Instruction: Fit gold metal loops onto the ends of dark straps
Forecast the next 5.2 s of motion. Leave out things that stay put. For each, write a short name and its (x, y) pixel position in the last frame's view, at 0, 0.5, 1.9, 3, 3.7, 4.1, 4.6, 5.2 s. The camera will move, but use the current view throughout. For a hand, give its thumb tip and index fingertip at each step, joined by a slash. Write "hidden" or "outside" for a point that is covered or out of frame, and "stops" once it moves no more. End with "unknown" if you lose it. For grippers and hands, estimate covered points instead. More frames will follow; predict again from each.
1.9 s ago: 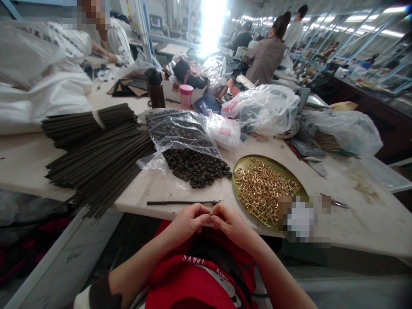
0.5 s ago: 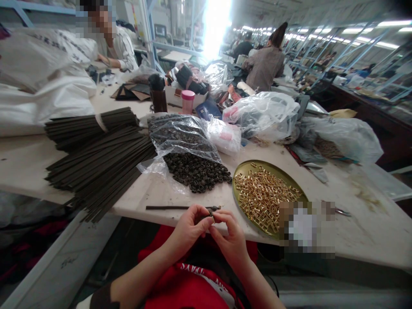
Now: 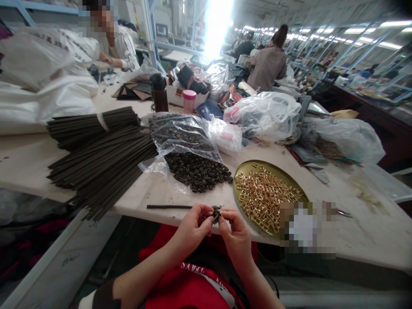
dark strap: (211, 216) (210, 223) (214, 216) (207, 217) (194, 207) (205, 204) (211, 214) (207, 217)
gold metal loop: (216, 216) (213, 220) (221, 218) (211, 218) (200, 207) (209, 206) (213, 214) (216, 215)
small dark keeper ring: hidden hidden hidden hidden (214, 186) (214, 205) (215, 214) (212, 217)
left hand: (215, 217)/(212, 214) (214, 216)/(210, 219) (219, 219)/(220, 213) (209, 217)/(211, 215) (197, 207)/(198, 208) (207, 203)/(207, 204) (212, 213)/(213, 213) (208, 222)/(210, 208)
right hand: (220, 219)/(219, 217) (217, 230)/(214, 225) (227, 220)/(229, 216) (214, 218)/(216, 215) (214, 189)/(215, 190) (216, 206)/(216, 209) (215, 218)/(216, 211) (210, 221)/(211, 214)

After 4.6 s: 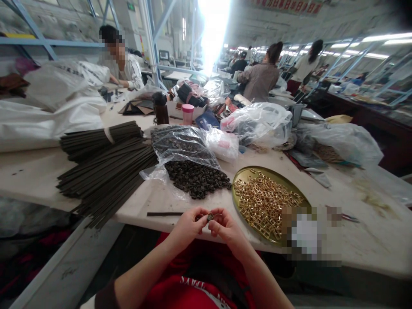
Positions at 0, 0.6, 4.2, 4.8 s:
dark strap: (209, 218) (204, 221) (222, 297) (209, 252)
gold metal loop: (210, 218) (212, 219) (216, 295) (208, 253)
left hand: (210, 217)/(211, 217) (205, 226)/(208, 212) outside/(207, 305) (204, 257)/(202, 257)
right hand: (211, 221)/(213, 215) (206, 224)/(208, 218) outside/(211, 292) (213, 250)/(207, 247)

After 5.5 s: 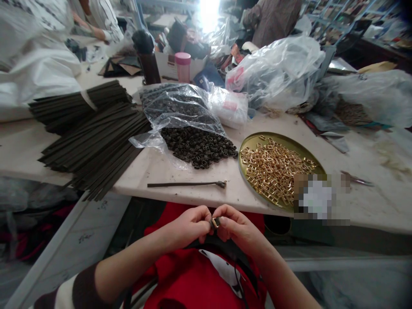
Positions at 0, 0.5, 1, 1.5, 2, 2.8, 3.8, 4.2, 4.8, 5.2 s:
dark strap: (214, 224) (215, 229) (217, 229) (216, 229) (217, 236) (217, 242) (189, 188) (180, 186) stops
left hand: (210, 230)/(209, 229) (210, 232)/(209, 235) (213, 234)/(216, 223) (214, 232)/(212, 228) (217, 238)/(214, 235) (216, 245)/(218, 243) (194, 182)/(196, 181) (132, 160)/(135, 159) (114, 164)/(115, 163) (189, 233)/(188, 229)
right hand: (220, 218)/(217, 220) (215, 233)/(215, 229) (224, 228)/(221, 226) (223, 224)/(221, 226) (223, 233)/(218, 231) (222, 242)/(214, 232) (213, 183)/(212, 180) (211, 187)/(213, 176) (215, 186)/(218, 173) (222, 188)/(214, 183)

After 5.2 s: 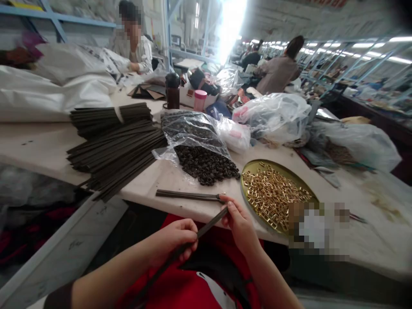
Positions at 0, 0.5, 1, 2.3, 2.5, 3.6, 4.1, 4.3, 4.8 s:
dark strap: (183, 247) (193, 240) (197, 222) (215, 214) (217, 205) (201, 200) (207, 210) (213, 217) (216, 213)
small dark keeper ring: hidden hidden (236, 180) (232, 202) (228, 197) (213, 191) (220, 205) (221, 215) hidden
left hand: (197, 239)/(196, 236) (213, 223)/(213, 225) (213, 207)/(208, 212) (217, 216)/(216, 220) (217, 206)/(216, 210) (200, 202)/(198, 207) (206, 213)/(205, 219) (213, 220)/(208, 226) (217, 211)/(219, 203)
right hand: (229, 202)/(221, 197) (225, 203)/(219, 200) (235, 181)/(233, 180) (233, 203)/(232, 209) (234, 198)/(234, 202) (217, 193)/(213, 197) (222, 205)/(215, 201) (222, 212)/(213, 215) (217, 214)/(215, 216)

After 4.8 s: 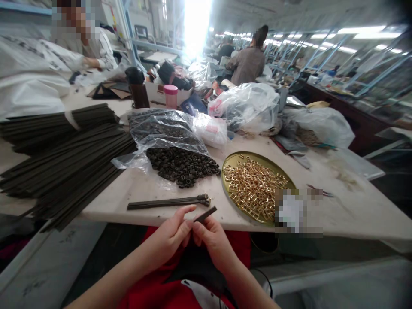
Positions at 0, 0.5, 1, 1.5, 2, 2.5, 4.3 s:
dark strap: (195, 221) (202, 214) (193, 219) (189, 218) (171, 217) (174, 220) (186, 209)
gold metal loop: hidden hidden hidden (202, 221) (206, 214) (206, 216) (197, 210)
left hand: (195, 219)/(199, 208) (204, 216)/(201, 225) (198, 222)/(198, 225) (201, 218)/(198, 225) (187, 202)/(186, 209) (189, 217)/(188, 222) (200, 214)/(197, 215)
right hand: (195, 222)/(194, 224) (240, 187)/(240, 187) (236, 188)/(236, 191) (205, 223)/(203, 228) (208, 218)/(209, 215) (206, 223)/(205, 222) unknown

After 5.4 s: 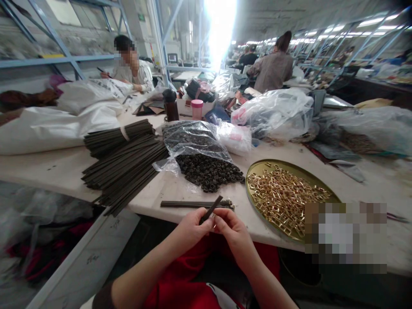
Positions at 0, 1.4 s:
dark strap: (205, 217) (218, 216)

